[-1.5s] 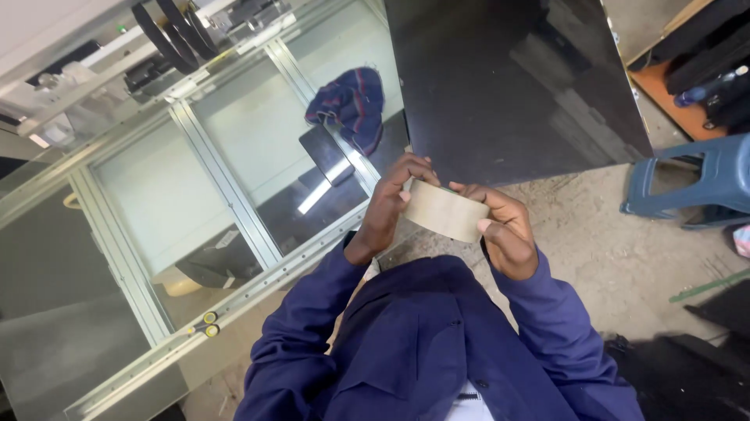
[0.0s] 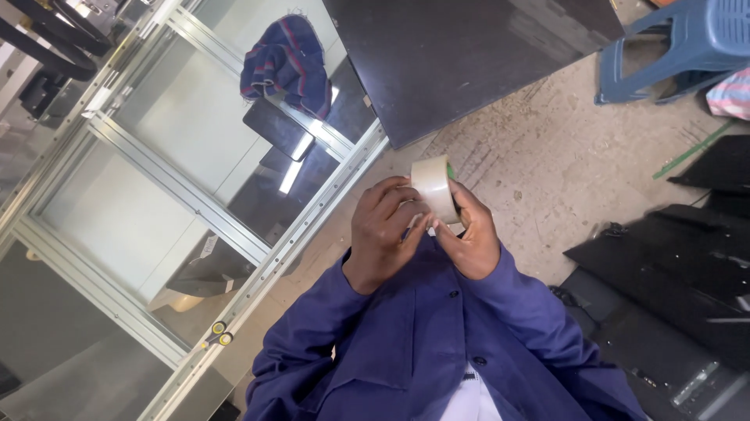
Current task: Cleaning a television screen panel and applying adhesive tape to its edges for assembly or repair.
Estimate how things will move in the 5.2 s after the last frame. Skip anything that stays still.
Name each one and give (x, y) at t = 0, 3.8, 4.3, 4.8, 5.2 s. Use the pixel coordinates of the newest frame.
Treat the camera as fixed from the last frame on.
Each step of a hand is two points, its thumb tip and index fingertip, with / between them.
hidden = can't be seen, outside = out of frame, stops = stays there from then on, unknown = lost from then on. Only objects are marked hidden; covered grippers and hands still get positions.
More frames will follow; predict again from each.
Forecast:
roll of clear tape: (435, 191) hidden hidden (503, 242) (346, 196)
strip of clear tape: hidden outside outside outside (164, 397)
left hand: (431, 210)/(426, 211) outside outside (11, 414)/(9, 410) (93, 356)/(70, 353)

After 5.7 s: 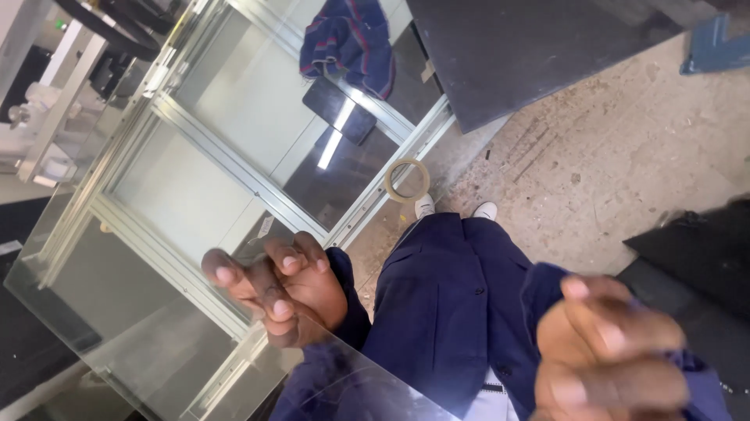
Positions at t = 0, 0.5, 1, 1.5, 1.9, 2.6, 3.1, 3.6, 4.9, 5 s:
strip of clear tape: (375, 392) (618, 286) (640, 93) (621, 80) (620, 72) stops
left hand: (282, 311)/(231, 281) (461, 214)/(460, 207) (577, 101)/(571, 104) (569, 93)/(560, 98) (566, 84)/(561, 93) stops
right hand: (593, 357)/(600, 361) outside (697, 64)/(695, 71) (670, 54)/(677, 59) (669, 47)/(674, 52) (671, 41)/(673, 47) (676, 44)/(672, 49) (674, 37)/(673, 48) (668, 43)/(670, 50) (669, 44)/(670, 50)

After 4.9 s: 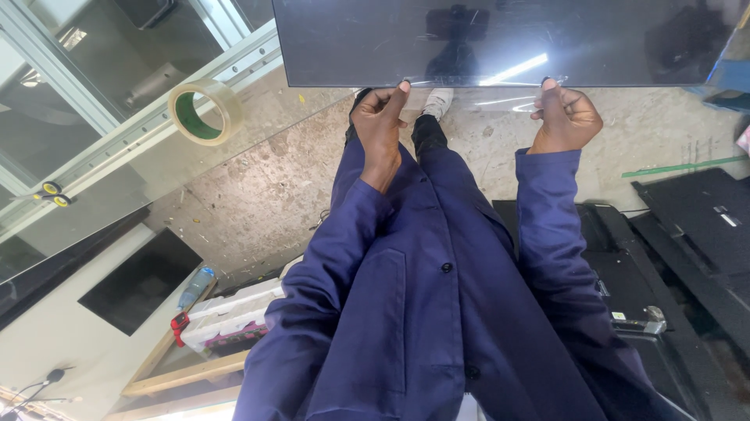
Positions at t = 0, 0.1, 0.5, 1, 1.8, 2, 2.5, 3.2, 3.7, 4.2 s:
left hand: (406, 85)/(404, 93) (406, 85)/(404, 93) (407, 86)/(403, 93) (406, 85)/(404, 95) (403, 86)/(404, 98) (404, 86)/(404, 99) (402, 87)/(404, 99) (395, 88)/(401, 98) (380, 86)/(399, 93) (378, 85)/(399, 92)
right hand: (549, 84)/(546, 93) (550, 84)/(546, 93) (549, 82)/(546, 95) (550, 82)/(547, 94) (549, 79)/(542, 101) (549, 79)/(542, 100) (549, 78)/(546, 104) (474, 115)/(466, 109) (416, 115)/(403, 88) (431, 117)/(418, 90)

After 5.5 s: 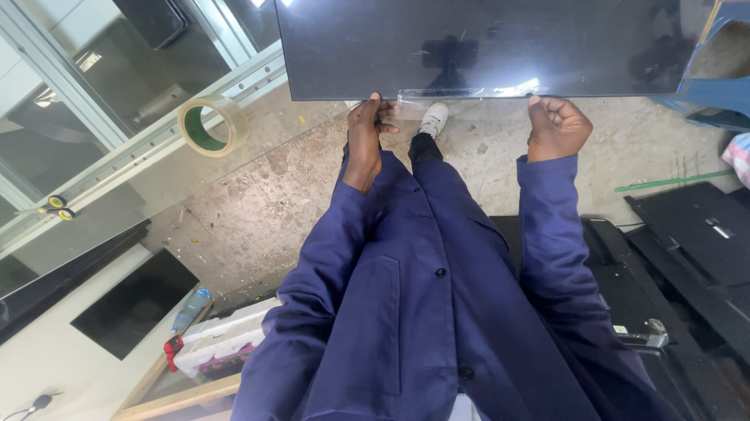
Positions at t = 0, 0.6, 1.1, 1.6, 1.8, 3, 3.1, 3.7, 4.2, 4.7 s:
right hand: (536, 102)/(535, 101) (515, 104)/(516, 104) (528, 109)/(529, 111) (538, 104)/(539, 104) (548, 103)/(550, 103) (532, 117)/(527, 98) (512, 117)/(506, 100) (556, 117)/(550, 94) (559, 121)/(553, 96) (533, 130)/(524, 95)

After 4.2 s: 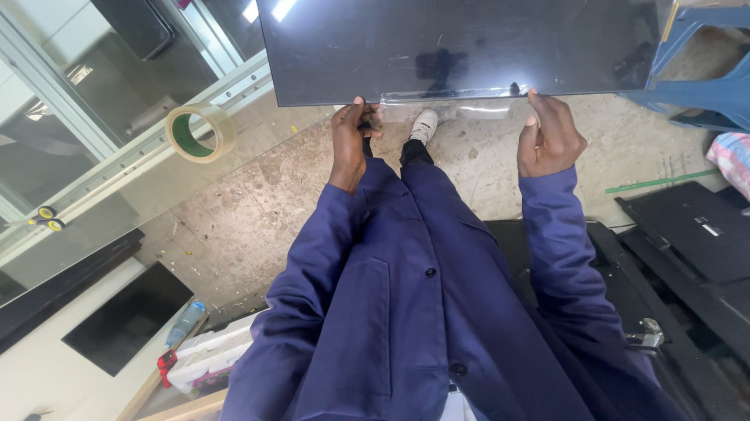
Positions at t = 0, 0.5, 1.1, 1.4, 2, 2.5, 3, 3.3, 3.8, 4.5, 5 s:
left hand: (361, 98)/(378, 107) (360, 98)/(377, 106) (361, 98)/(378, 104) (362, 98)/(379, 104) (362, 97)/(380, 103) (361, 98)/(379, 104) (360, 98)/(378, 104) (359, 97)/(378, 105) (361, 96)/(380, 103) (383, 111)/(384, 108) (386, 109)/(385, 106)
right hand: (534, 115)/(527, 92) (511, 126)/(499, 92) (420, 127)/(399, 90) (395, 129)/(371, 89) (419, 123)/(404, 94) (419, 144)/(408, 101) (453, 148)/(453, 100) (493, 146)/(507, 95) (511, 144)/(528, 111) (493, 105)/(496, 104) (491, 102)/(496, 101)

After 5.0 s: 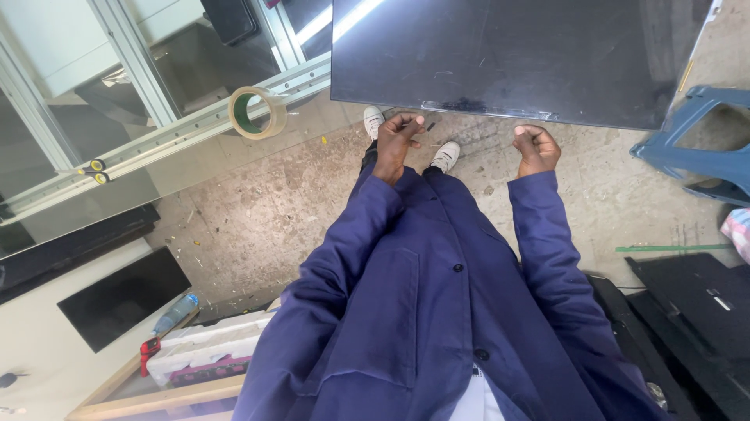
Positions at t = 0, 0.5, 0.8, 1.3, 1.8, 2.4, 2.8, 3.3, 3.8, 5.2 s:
strip of clear tape: (485, 117) (484, 117) (484, 118) (484, 116) (481, 113) (479, 111) (477, 111) (480, 111) (478, 111) (470, 112)
left hand: (422, 118)/(421, 117) (421, 115)/(419, 114) (419, 115)/(417, 114) (418, 112)/(417, 109) (421, 106)/(416, 105) (455, 107)/(457, 113) (455, 109)/(456, 114) (456, 109)/(455, 114) (426, 106)/(428, 111) (433, 115)/(408, 109)
right hand: (516, 129)/(520, 129) (519, 124)/(523, 125) (516, 122)/(522, 121) (516, 119)/(522, 117) (514, 114)/(522, 113) (513, 112)/(520, 110) (513, 115)/(520, 118) (500, 113)/(492, 118) (514, 116)/(505, 120) (506, 118)/(501, 120)

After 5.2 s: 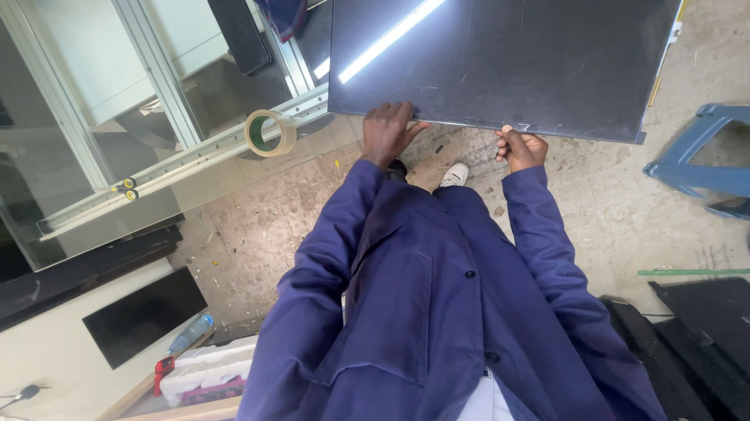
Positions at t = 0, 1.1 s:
left hand: (431, 126)/(407, 120) (433, 123)/(422, 124)
right hand: (503, 128)/(498, 131) (513, 134)/(521, 144)

